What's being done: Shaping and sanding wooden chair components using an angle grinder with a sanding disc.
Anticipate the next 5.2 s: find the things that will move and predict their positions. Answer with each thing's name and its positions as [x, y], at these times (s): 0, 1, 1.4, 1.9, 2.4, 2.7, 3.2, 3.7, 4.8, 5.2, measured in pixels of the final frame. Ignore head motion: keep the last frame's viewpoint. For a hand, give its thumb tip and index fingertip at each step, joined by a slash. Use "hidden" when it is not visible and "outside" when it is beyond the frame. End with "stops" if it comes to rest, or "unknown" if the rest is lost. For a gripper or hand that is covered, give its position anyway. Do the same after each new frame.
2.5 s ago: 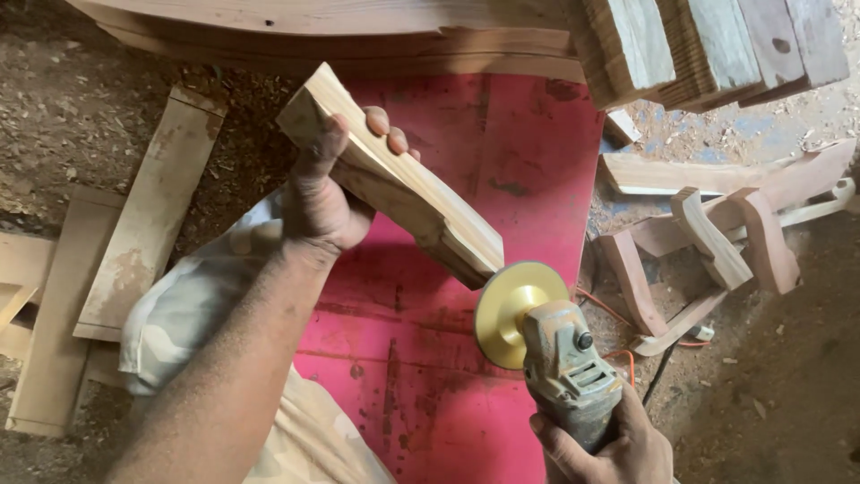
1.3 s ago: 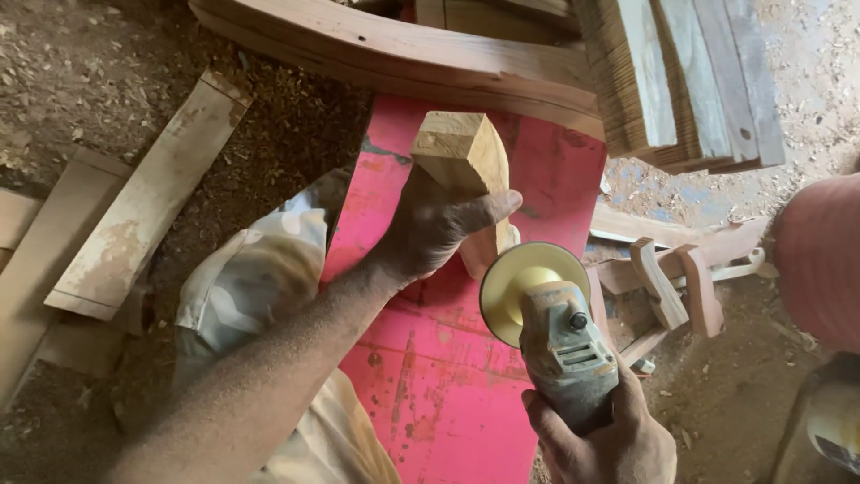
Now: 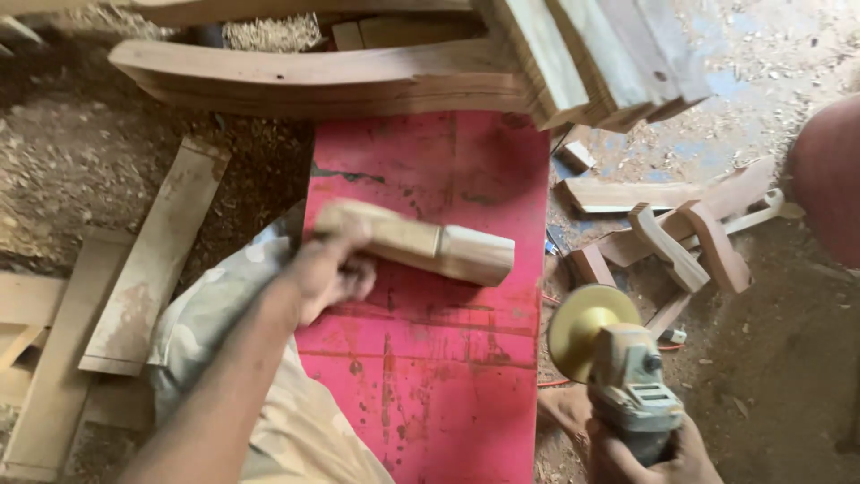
short carved wooden leg: [414, 243] [438, 268] [416, 266] [381, 278] [371, 276] [369, 276] [370, 274] [371, 280] stops
angle grinder with yellow sanding disc: [626, 383] [647, 409] [531, 371] [509, 342] [489, 351] [480, 351] [467, 356] [510, 336] [492, 359] [491, 355]
left hand: [363, 236]/[356, 251] [397, 216]/[356, 191] [389, 205]/[385, 221] [377, 207]/[361, 235] [371, 204]/[356, 232] stops
right hand: [622, 428]/[615, 397] [627, 483]/[652, 426] [517, 433]/[574, 364] [503, 410]/[537, 324] [483, 418]/[516, 331] [479, 414]/[507, 324] [468, 416]/[500, 323] [498, 396]/[540, 322] [477, 412]/[512, 328] [477, 410]/[515, 332]

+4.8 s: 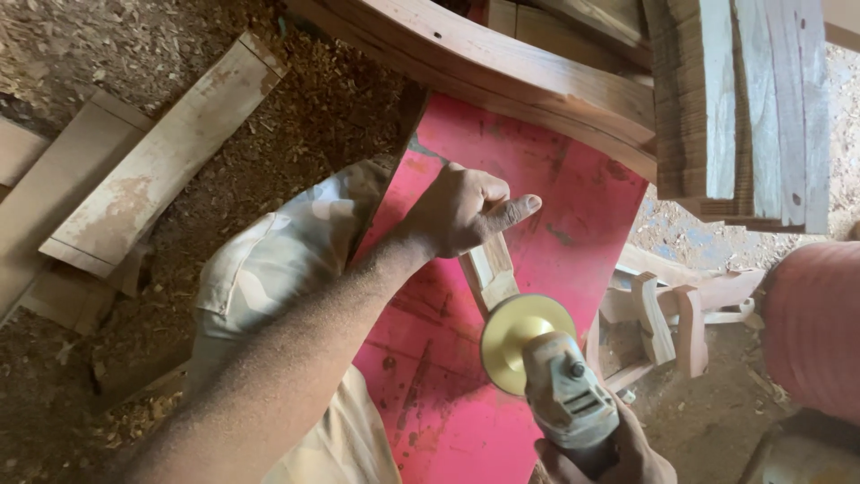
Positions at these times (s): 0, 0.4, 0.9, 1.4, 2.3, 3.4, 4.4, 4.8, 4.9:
short carved wooden leg: [494, 280] [493, 281] [485, 273] [502, 297] [499, 283] [488, 264] [460, 209] stops
angle grinder with yellow sanding disc: [567, 393] [566, 388] [556, 379] [659, 450] outside [592, 435] [526, 336] [523, 345] [523, 349]
left hand: [532, 204]/[481, 218] [530, 206]/[482, 218] [527, 206]/[478, 220] [521, 228]/[489, 221] [495, 226]/[445, 180] [443, 252]/[454, 191] [424, 133]/[426, 132] stops
right hand: [541, 439]/[594, 370] [541, 437]/[594, 374] [530, 430]/[583, 367] outside/[660, 449] outside [564, 479]/[589, 434] [489, 381]/[550, 325] [487, 392]/[549, 331] [490, 397]/[549, 336]

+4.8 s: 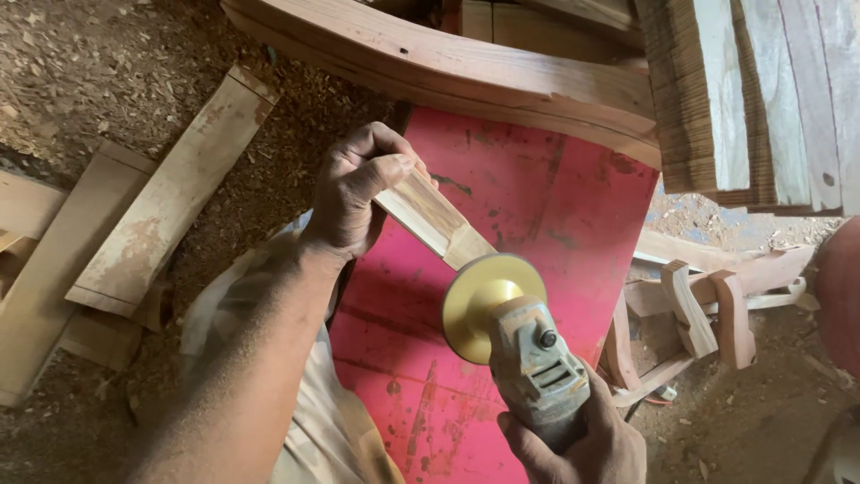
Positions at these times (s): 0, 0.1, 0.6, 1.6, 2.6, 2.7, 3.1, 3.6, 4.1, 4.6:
short carved wooden leg: [450, 238] [453, 240] [453, 238] [446, 230] [461, 237] [457, 234] [455, 231] [561, 288] [604, 313] [616, 333]
angle grinder with yellow sanding disc: [536, 364] [538, 368] [561, 382] [536, 327] [585, 365] [563, 359] [568, 375] [734, 478] outside [660, 480]
left hand: [401, 163]/[405, 160] [400, 163]/[404, 160] [396, 161]/[398, 158] [392, 163]/[394, 159] [388, 159]/[390, 156] [389, 159]/[391, 155] [381, 157]/[385, 154] [523, 271]/[528, 240] [590, 330]/[615, 310] [650, 294]/[654, 267]
right hand: [502, 418]/[564, 346] [505, 422]/[565, 351] [534, 428]/[585, 376] [505, 381]/[567, 319] [545, 415]/[595, 363] [529, 398]/[583, 348] [536, 415]/[585, 366] outside/[716, 472] outside outside/[635, 483]

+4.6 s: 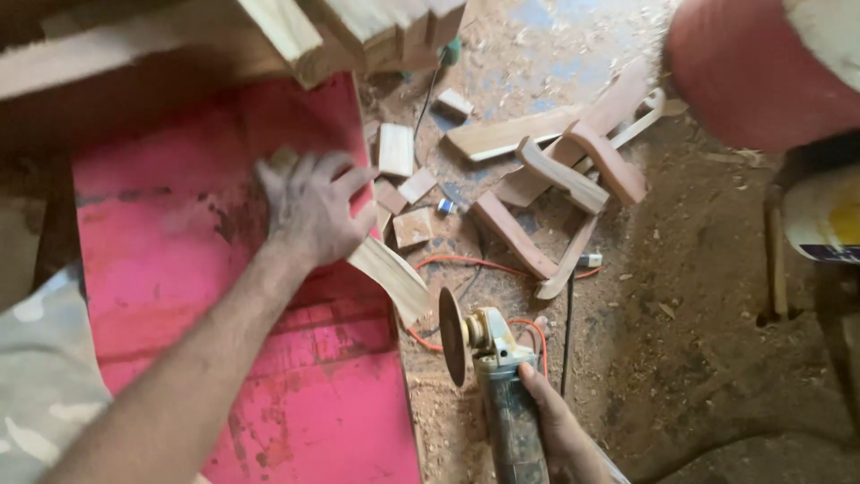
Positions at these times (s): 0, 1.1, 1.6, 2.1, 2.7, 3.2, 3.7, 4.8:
angle grinder with yellow sanding disc: [504, 366] [486, 366] [493, 371] [500, 377] [505, 378] [514, 345] [499, 298] hidden
left hand: [373, 202]/[368, 175] [349, 207]/[358, 166] [373, 207]/[364, 153] [335, 167]/[317, 141] [332, 170]/[313, 143] [327, 169]/[308, 144] [323, 169]/[309, 145] [329, 160]/[315, 143]
right hand: [526, 366]/[488, 382] [505, 360]/[472, 368] [509, 368]/[476, 387] [521, 370]/[485, 375] [527, 368]/[498, 370] [540, 339]/[513, 340] [519, 282]/[502, 304] unknown

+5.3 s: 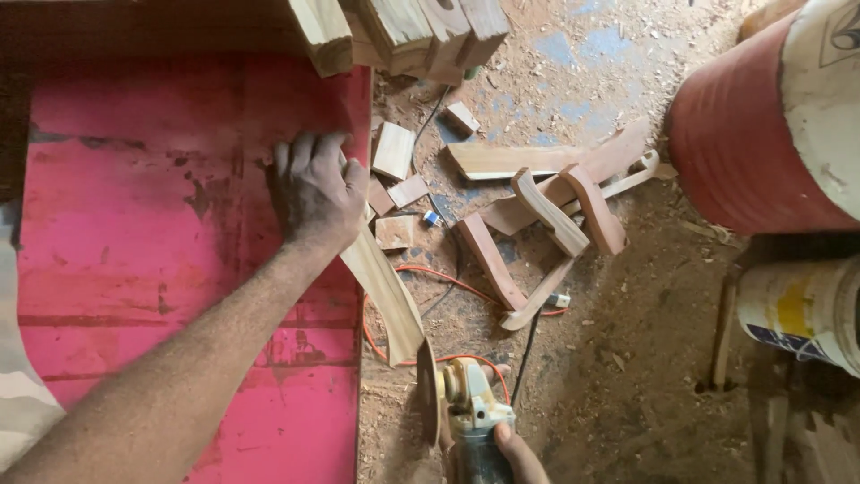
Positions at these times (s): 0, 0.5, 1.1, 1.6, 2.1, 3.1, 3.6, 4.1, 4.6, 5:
short carved wooden leg: [365, 258] [359, 257] [356, 254] [364, 251] [363, 253] [358, 264] [359, 263] [337, 263] [258, 290] [251, 290]
angle grinder with yellow sanding disc: [478, 417] [490, 336] [486, 340] [464, 437] [473, 420] [480, 332] [474, 410] [508, 433] [563, 420] [556, 443]
left hand: [350, 161]/[342, 139] [346, 159]/[339, 134] [345, 159]/[335, 136] [350, 162]/[344, 141] [346, 161]/[342, 144] [345, 171]/[341, 147] [347, 172]/[343, 153] [283, 187]/[274, 167] [211, 271]/[189, 219] [362, 460]/[371, 377]
right hand: [507, 416]/[479, 381] [508, 328]/[478, 344] [504, 335]/[477, 360] [486, 434]/[465, 416] [499, 428]/[464, 412] [490, 323]/[463, 346] [494, 406]/[470, 406] [538, 451]/[511, 428] [606, 456]/[550, 406] [604, 472]/[538, 410]

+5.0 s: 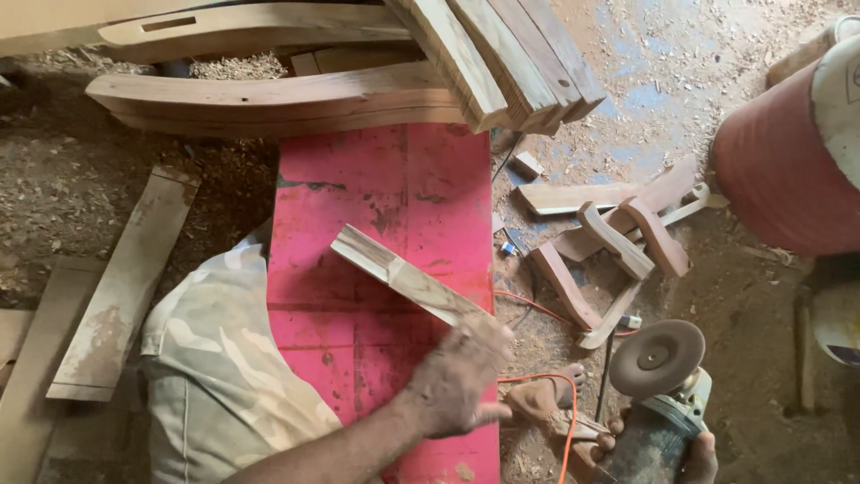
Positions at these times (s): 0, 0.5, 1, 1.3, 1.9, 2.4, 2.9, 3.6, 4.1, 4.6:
short carved wooden leg: [414, 285] [400, 268] [377, 250] [365, 245] [362, 243] [377, 253] [401, 256] [364, 263] [362, 264] [375, 263]
angle grinder with yellow sanding disc: [662, 417] [634, 393] [472, 332] [432, 304] [432, 301] [492, 337] [569, 361] [425, 308] [421, 308] [475, 321]
left hand: [506, 415]/[506, 350] [341, 265]/[360, 234] [348, 243]/[349, 233] [342, 242]/[341, 237] [341, 240]/[340, 236] [345, 234]/[344, 213] [340, 243]/[350, 223] [332, 283]/[346, 246] stops
right hand: [713, 434]/[640, 393] [638, 417]/[604, 392] [439, 372]/[488, 351] [400, 336]/[447, 318] [404, 336]/[451, 316] [466, 371]/[504, 360] [550, 390]/[574, 380] [400, 347]/[451, 293] [397, 347]/[448, 297] [450, 353]/[489, 338]

